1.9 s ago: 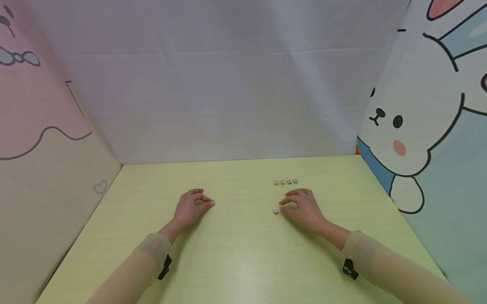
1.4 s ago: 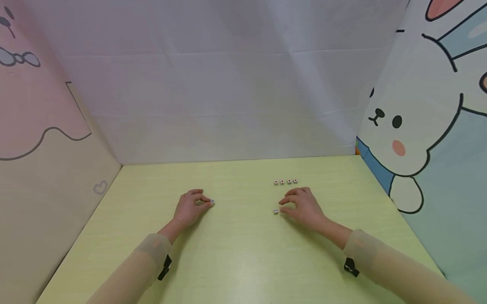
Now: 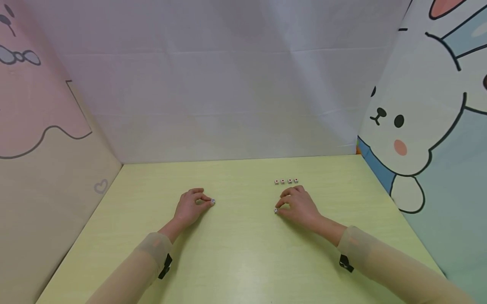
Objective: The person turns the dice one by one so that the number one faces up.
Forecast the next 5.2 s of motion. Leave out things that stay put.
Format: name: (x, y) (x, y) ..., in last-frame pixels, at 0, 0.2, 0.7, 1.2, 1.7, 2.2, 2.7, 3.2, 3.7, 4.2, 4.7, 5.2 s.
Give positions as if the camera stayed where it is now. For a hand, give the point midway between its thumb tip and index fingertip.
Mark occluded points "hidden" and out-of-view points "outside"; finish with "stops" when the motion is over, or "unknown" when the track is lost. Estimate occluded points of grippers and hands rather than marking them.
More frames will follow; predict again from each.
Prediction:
small white die: (276, 211) (276, 210) (276, 211) (276, 199) (276, 194) (279, 204) (278, 210) stops
right hand: (276, 211) (276, 212) (276, 211) (275, 200) (277, 194) (279, 204) (278, 210) (281, 211) unknown

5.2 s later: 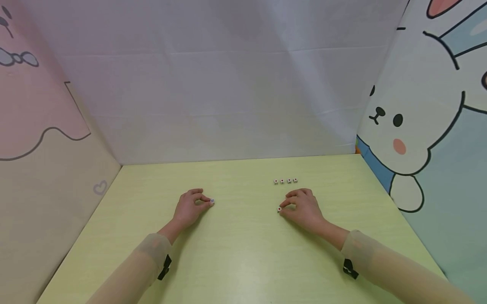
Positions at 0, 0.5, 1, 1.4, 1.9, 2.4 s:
small white die: (279, 209) (279, 208) (280, 207) (281, 205) (292, 199) hidden
right hand: (279, 211) (279, 210) (280, 209) (282, 207) (292, 200) unknown

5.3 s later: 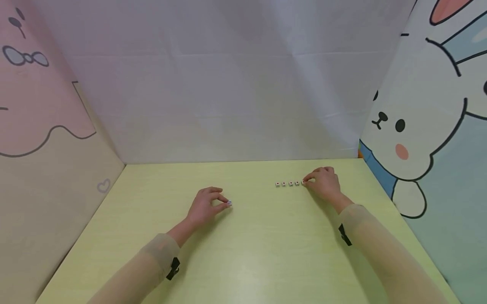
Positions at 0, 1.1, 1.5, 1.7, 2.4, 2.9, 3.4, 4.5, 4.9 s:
small white die: (230, 203) (250, 220) (250, 221) (250, 222) (249, 222) (249, 222) (253, 217) stops
left hand: (228, 206) (248, 223) (248, 222) (248, 223) (247, 223) (247, 224) (250, 219) stops

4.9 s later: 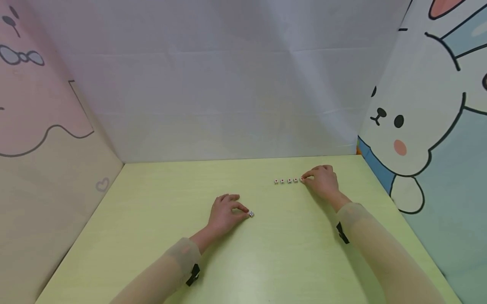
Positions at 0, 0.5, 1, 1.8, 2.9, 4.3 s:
small white die: (251, 214) (252, 214) (252, 214) (252, 214) (252, 214) (253, 192)
left hand: (247, 214) (247, 216) (249, 216) (249, 215) (250, 216) (251, 194)

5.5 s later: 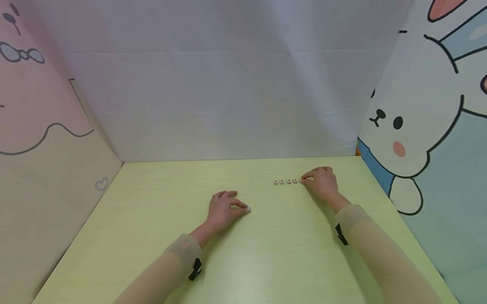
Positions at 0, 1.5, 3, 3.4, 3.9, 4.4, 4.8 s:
small white die: (249, 209) (247, 211) (254, 180) (260, 171) (262, 171) (265, 180) (265, 183)
left hand: (246, 211) (243, 214) (251, 182) (257, 173) (260, 172) (262, 180) (263, 184)

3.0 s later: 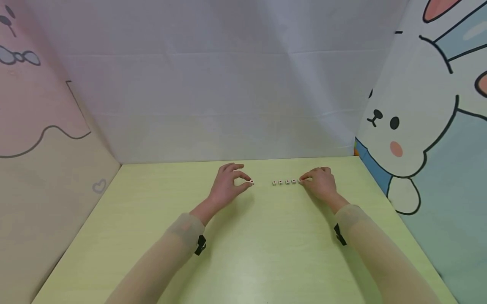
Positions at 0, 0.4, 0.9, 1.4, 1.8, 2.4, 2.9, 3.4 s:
small white die: (252, 182) (258, 172) (260, 172) (263, 181) (264, 184) (266, 183) (265, 183) hidden
left hand: (249, 184) (255, 175) (258, 174) (260, 182) stops

